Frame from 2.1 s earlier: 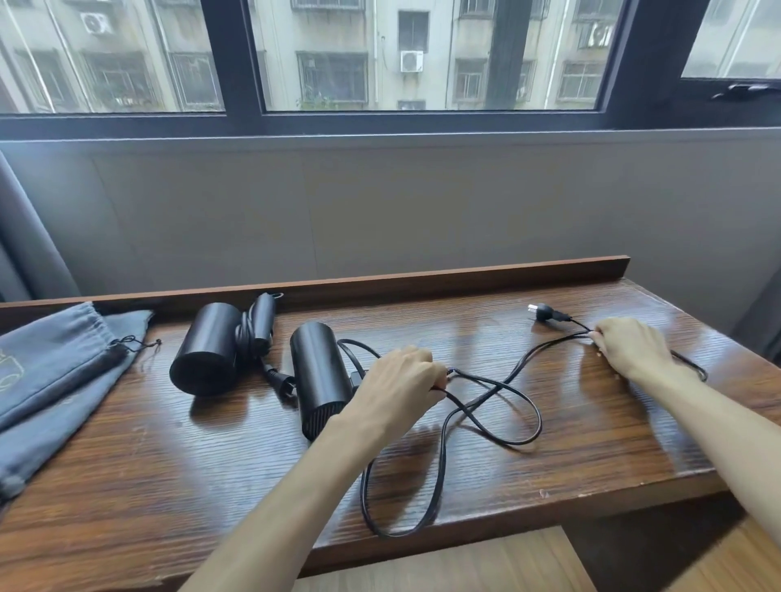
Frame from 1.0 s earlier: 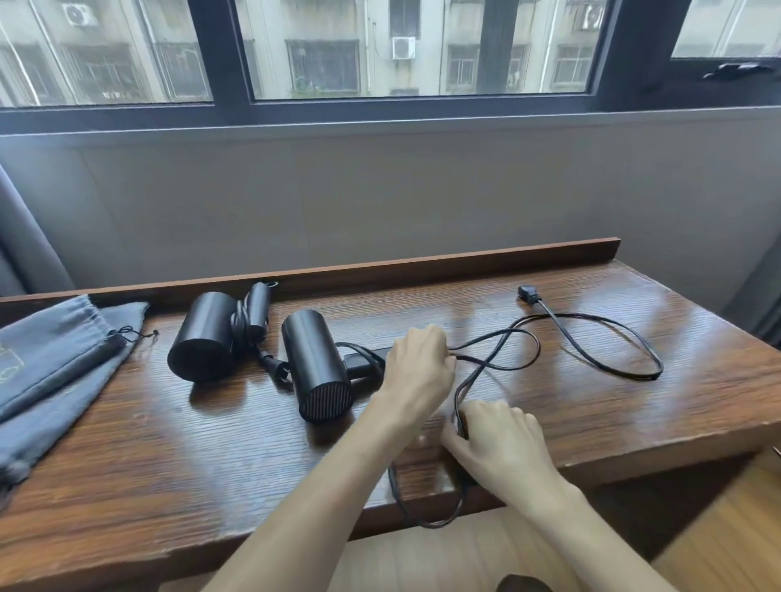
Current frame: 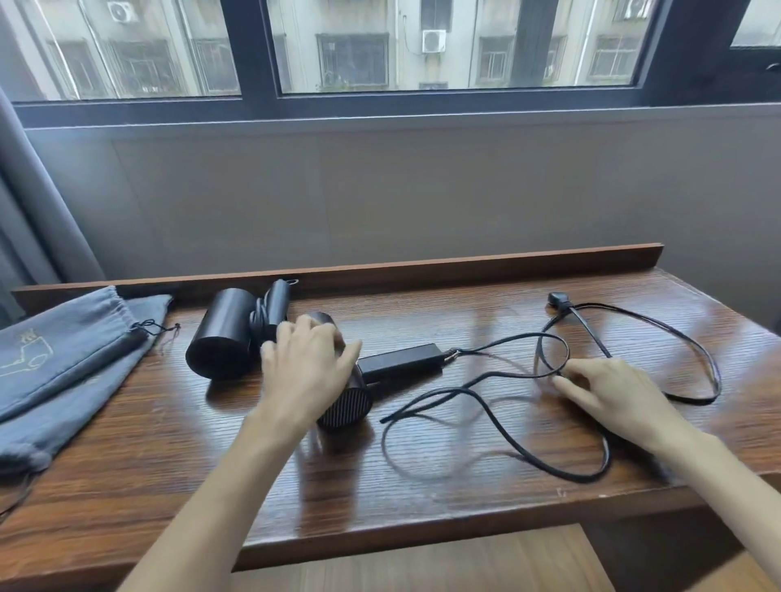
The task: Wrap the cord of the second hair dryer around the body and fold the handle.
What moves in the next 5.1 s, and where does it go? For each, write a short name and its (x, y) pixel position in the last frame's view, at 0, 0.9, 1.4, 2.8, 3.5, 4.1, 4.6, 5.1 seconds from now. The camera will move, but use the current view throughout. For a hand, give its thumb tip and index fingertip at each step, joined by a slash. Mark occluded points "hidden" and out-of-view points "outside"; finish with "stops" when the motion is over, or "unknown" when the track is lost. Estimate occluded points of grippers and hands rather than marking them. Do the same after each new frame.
black folding hair dryer: (342, 376) (334, 359) (337, 361) (382, 338) (350, 330) (351, 312) (311, 291) (359, 325)
left hand: (360, 336)/(342, 336) (358, 353)/(293, 350) (355, 353)/(325, 373) (411, 380)/(375, 325) (378, 372)/(343, 325) (388, 351)/(348, 313) (349, 327)/(298, 280) (381, 369)/(348, 306)
right hand: (550, 380)/(577, 396) (538, 294)/(544, 304) (421, 347)/(425, 373) (430, 296)/(437, 295) (445, 294)/(472, 335) (425, 352)/(427, 366) (393, 371)/(392, 390) (421, 270)/(417, 274)

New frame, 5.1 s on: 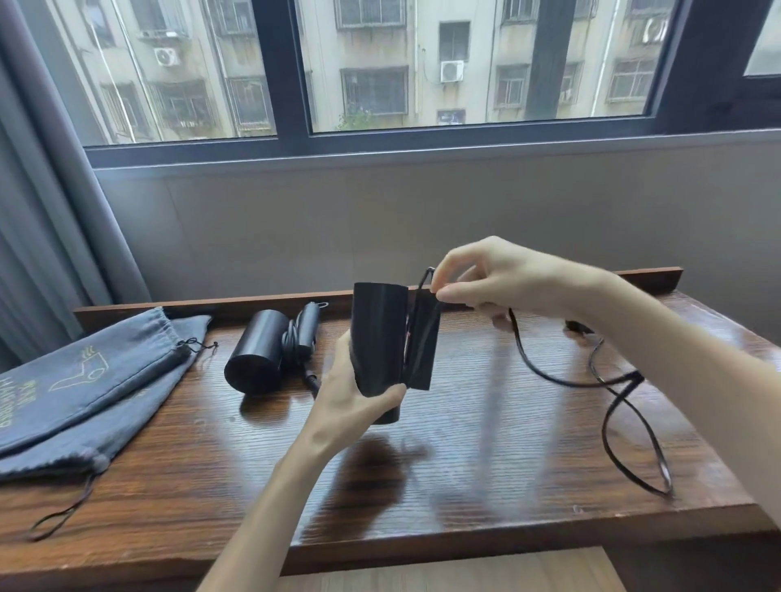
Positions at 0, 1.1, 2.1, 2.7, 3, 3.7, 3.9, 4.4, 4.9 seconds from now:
black folding hair dryer: (386, 345) (368, 318) (402, 367) (395, 347) (377, 329) (386, 341) (397, 344) (412, 358) (405, 337)
left hand: (404, 386)/(373, 328) (406, 352)/(370, 320) (416, 414)/(391, 363) (423, 393)/(385, 334) (412, 369)/(369, 320) (415, 378)/(377, 332) (425, 382)/(388, 338) (431, 405)/(405, 347) (435, 380)/(402, 327)
right hand: (440, 296)/(437, 299) (421, 359)/(430, 373) (433, 298)/(436, 295) (428, 326)/(441, 346) (445, 404)/(453, 418) (474, 387)/(483, 397) (462, 345)/(460, 351) (431, 296)/(434, 288) (420, 326)/(412, 342)

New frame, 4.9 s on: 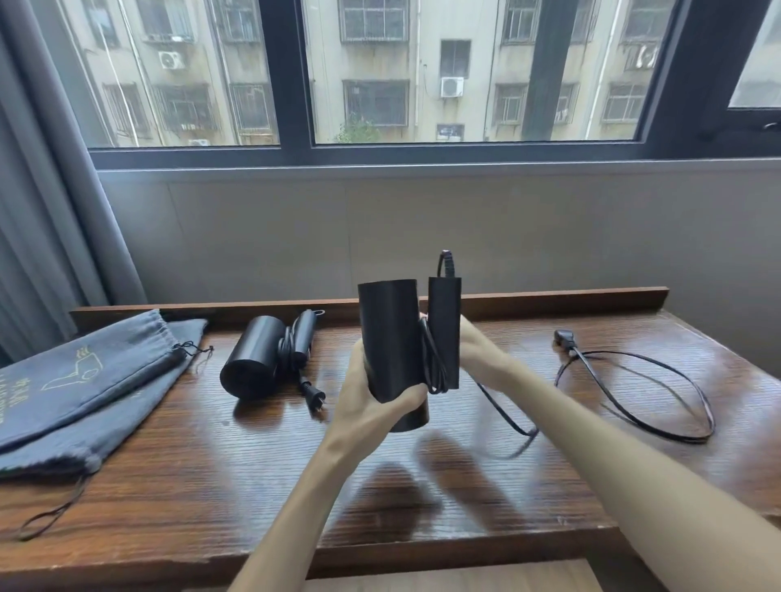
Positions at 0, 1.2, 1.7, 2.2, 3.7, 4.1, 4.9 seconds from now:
black folding hair dryer: (400, 347) (390, 360) (407, 370) (405, 386) (384, 362) (412, 381) (406, 358)
left hand: (428, 389)/(397, 337) (416, 399)/(380, 354) unknown
right hand: (414, 336)/(407, 352) (430, 354)/(447, 357) (430, 319)/(429, 312) (441, 332)/(439, 335) (432, 402)/(472, 422) (436, 327)/(440, 328) (442, 379)/(450, 393)

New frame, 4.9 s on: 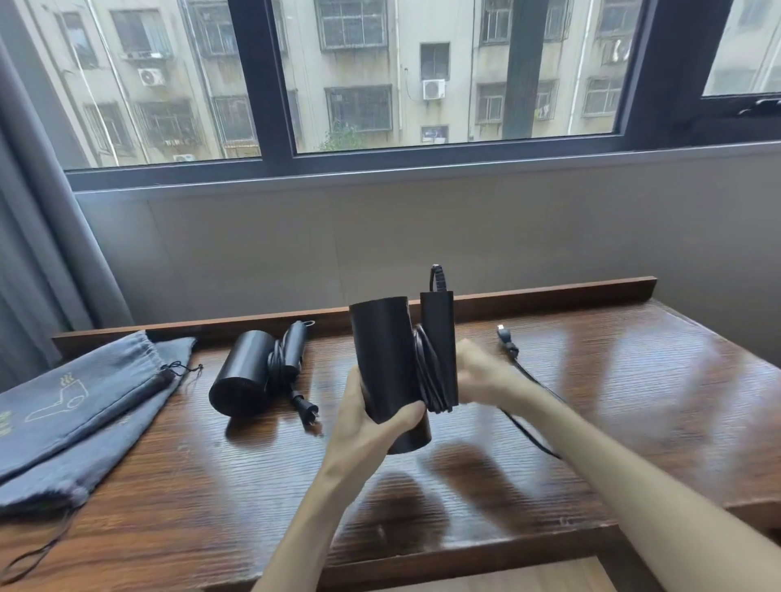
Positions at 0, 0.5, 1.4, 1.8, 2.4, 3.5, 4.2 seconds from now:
black folding hair dryer: (397, 366) (363, 344) (393, 382) (402, 386) (402, 373) (367, 339) (391, 363)
left hand: (428, 408)/(398, 361) (402, 371)/(369, 347) (417, 420)/(383, 373) (427, 430)/(394, 375) (434, 422)/(401, 366) (406, 370)/(376, 343) (428, 410)/(394, 371)
right hand: (435, 384)/(444, 398) (423, 446)/(440, 464) (413, 338)/(425, 339) (410, 324)/(430, 311) (411, 297)/(425, 313) (470, 409)/(486, 428) (415, 423)/(404, 430)

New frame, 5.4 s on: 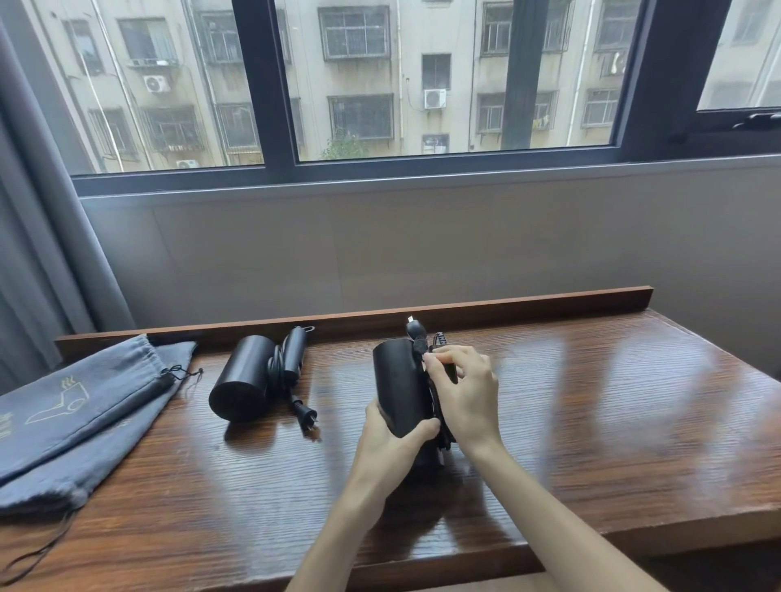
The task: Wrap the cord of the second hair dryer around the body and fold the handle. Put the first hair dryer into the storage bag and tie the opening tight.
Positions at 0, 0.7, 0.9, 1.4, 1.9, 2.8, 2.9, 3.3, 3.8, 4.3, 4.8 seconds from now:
black folding hair dryer: (408, 392) (409, 340) (404, 346) (397, 346) (386, 358) stops
grey drawstring storage bag: (63, 406) (63, 406) (63, 406) (63, 406) (63, 406) (13, 426) (6, 427) (85, 338) (202, 395) (301, 427) (401, 465)
left hand: (440, 424)/(411, 399) (431, 340)/(414, 344) (418, 343)/(406, 363) (410, 334)/(400, 362) (385, 339)/(363, 338) (145, 398)/(130, 391) (127, 387)/(126, 391) (92, 291)/(101, 302) (271, 317)/(282, 323) (351, 485)/(353, 405) (421, 524)/(438, 474)
right hand: (426, 357)/(424, 359) (429, 334)/(430, 320) (422, 330)/(421, 320) (413, 330)/(416, 316) (411, 333)/(428, 315) (374, 418)/(368, 403) (362, 418)/(355, 402) (319, 394)/(317, 386) (332, 281)/(308, 319) (403, 368)/(393, 368) (491, 410)/(485, 418)

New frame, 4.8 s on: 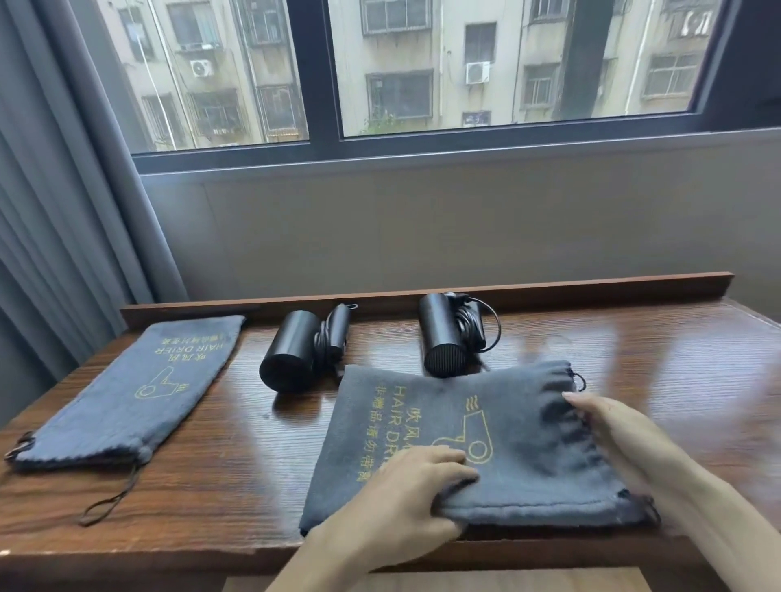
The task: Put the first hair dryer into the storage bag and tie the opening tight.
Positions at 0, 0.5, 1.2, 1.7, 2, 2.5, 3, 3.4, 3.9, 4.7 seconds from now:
black folding hair dryer: (448, 332) (448, 332) (448, 332) (440, 327) (447, 327) (575, 297) (723, 338) (712, 362) (768, 387) (773, 477)
grey drawstring storage bag: (458, 446) (417, 452) (391, 453) (391, 445) (411, 445) (516, 415) (481, 366) (520, 384) (513, 378) (493, 373)
left hand: (473, 507)/(490, 458) (547, 409)/(495, 427) (449, 412)/(454, 427) (462, 420)/(459, 444) (507, 452)/(500, 462) (593, 438)/(575, 435) (513, 370)/(521, 380) (549, 394)/(551, 405) (540, 398)/(518, 415) (525, 364)/(515, 379)
right hand: (549, 396)/(541, 404) (504, 406)/(489, 405) (524, 341)/(526, 349) (450, 319)/(465, 331) (465, 324)/(474, 327) (580, 296)/(585, 299) (666, 325)/(635, 324) (664, 348)/(655, 349) (691, 365)/(659, 365) (654, 414)/(644, 441)

